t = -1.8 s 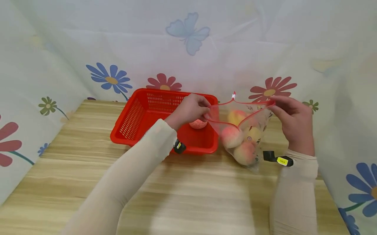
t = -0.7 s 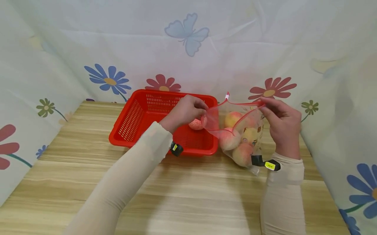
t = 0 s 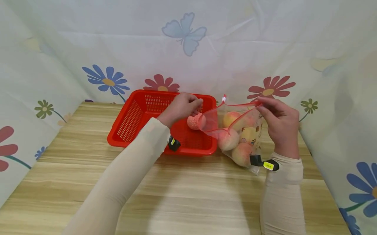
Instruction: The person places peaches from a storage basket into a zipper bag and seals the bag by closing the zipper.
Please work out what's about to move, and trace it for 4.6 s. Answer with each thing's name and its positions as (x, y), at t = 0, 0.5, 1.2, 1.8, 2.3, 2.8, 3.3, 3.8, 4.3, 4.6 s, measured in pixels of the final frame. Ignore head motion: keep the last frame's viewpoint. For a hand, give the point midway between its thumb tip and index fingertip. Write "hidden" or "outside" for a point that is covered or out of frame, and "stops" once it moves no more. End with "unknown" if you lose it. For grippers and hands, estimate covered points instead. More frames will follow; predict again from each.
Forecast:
left hand: (198, 107) (197, 107) (197, 112) (200, 115) (199, 117) (199, 119) (194, 116) (192, 115) (192, 113) (191, 112)

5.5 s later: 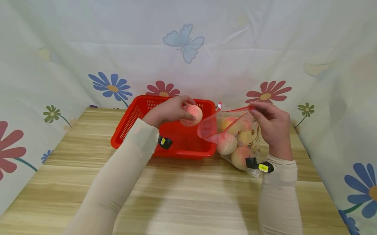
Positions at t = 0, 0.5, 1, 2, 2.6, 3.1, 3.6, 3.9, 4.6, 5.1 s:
pink and cream peach: (191, 116) (193, 117) (197, 119) (209, 125) (213, 125) (216, 126) (228, 125) stops
left hand: (191, 112) (192, 114) (196, 115) (207, 120) (213, 120) (216, 121) (217, 113) (216, 114) (217, 112) (216, 107)
right hand: (246, 107) (246, 107) (246, 107) (245, 107) (245, 107) (245, 107) (244, 108) (244, 108) (244, 108) (235, 130)

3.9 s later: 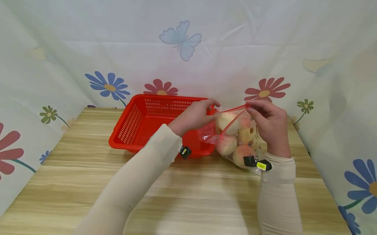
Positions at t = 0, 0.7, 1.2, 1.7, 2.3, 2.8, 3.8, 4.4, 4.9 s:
pink and cream peach: (227, 123) (227, 123) (227, 123) (227, 123) (242, 121) (250, 125) (256, 119) stops
clear red-zipper bag of peaches: (236, 136) (236, 136) (234, 135) (232, 133) (248, 130) (254, 133) (255, 128) stops
left hand: (214, 112) (215, 110) (214, 105) (213, 103) (216, 96) (221, 96) (221, 93) (222, 91) (223, 90)
right hand: (242, 106) (243, 106) (234, 128) (229, 151) (277, 136) (301, 118) (298, 108) (297, 102) (260, 89)

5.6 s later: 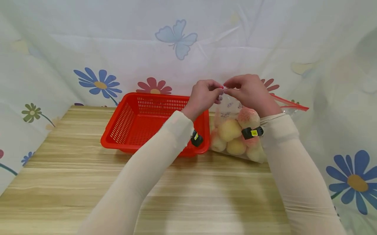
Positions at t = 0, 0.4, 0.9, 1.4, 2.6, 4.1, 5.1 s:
right hand: (220, 89) (219, 90) (220, 90) (226, 92) (236, 96) (245, 100) (253, 101)

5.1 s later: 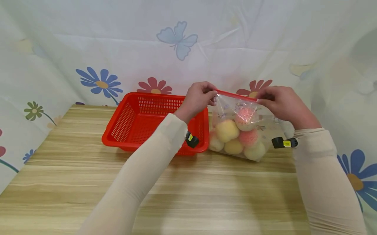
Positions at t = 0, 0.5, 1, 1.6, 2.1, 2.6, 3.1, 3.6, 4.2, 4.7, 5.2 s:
left hand: (214, 93) (213, 93) (213, 93) (213, 93) (212, 93) (212, 93) (212, 93) (211, 93) (211, 92) (215, 87) (217, 82)
right hand: (252, 101) (255, 102) (261, 104) (267, 105) (271, 106) (276, 107) (283, 107) (287, 109) (288, 111) (290, 119) (279, 133)

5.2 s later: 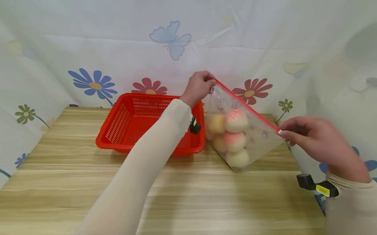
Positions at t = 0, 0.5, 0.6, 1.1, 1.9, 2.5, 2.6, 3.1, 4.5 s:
pink and cream peach: (236, 121) (227, 123) (225, 123) (225, 122) (225, 122) (224, 123) (224, 123) (223, 124) hidden
clear red-zipper bag of peaches: (237, 128) (228, 129) (227, 129) (226, 129) (226, 129) (225, 129) (225, 129) (225, 131) (225, 133)
left hand: (212, 82) (214, 80) (214, 80) (213, 80) (214, 80) (214, 81) (213, 82) (217, 100) (226, 133)
right hand: (273, 132) (249, 142) (246, 142) (244, 120) (221, 85) (217, 86) (217, 86) (217, 86) (235, 87)

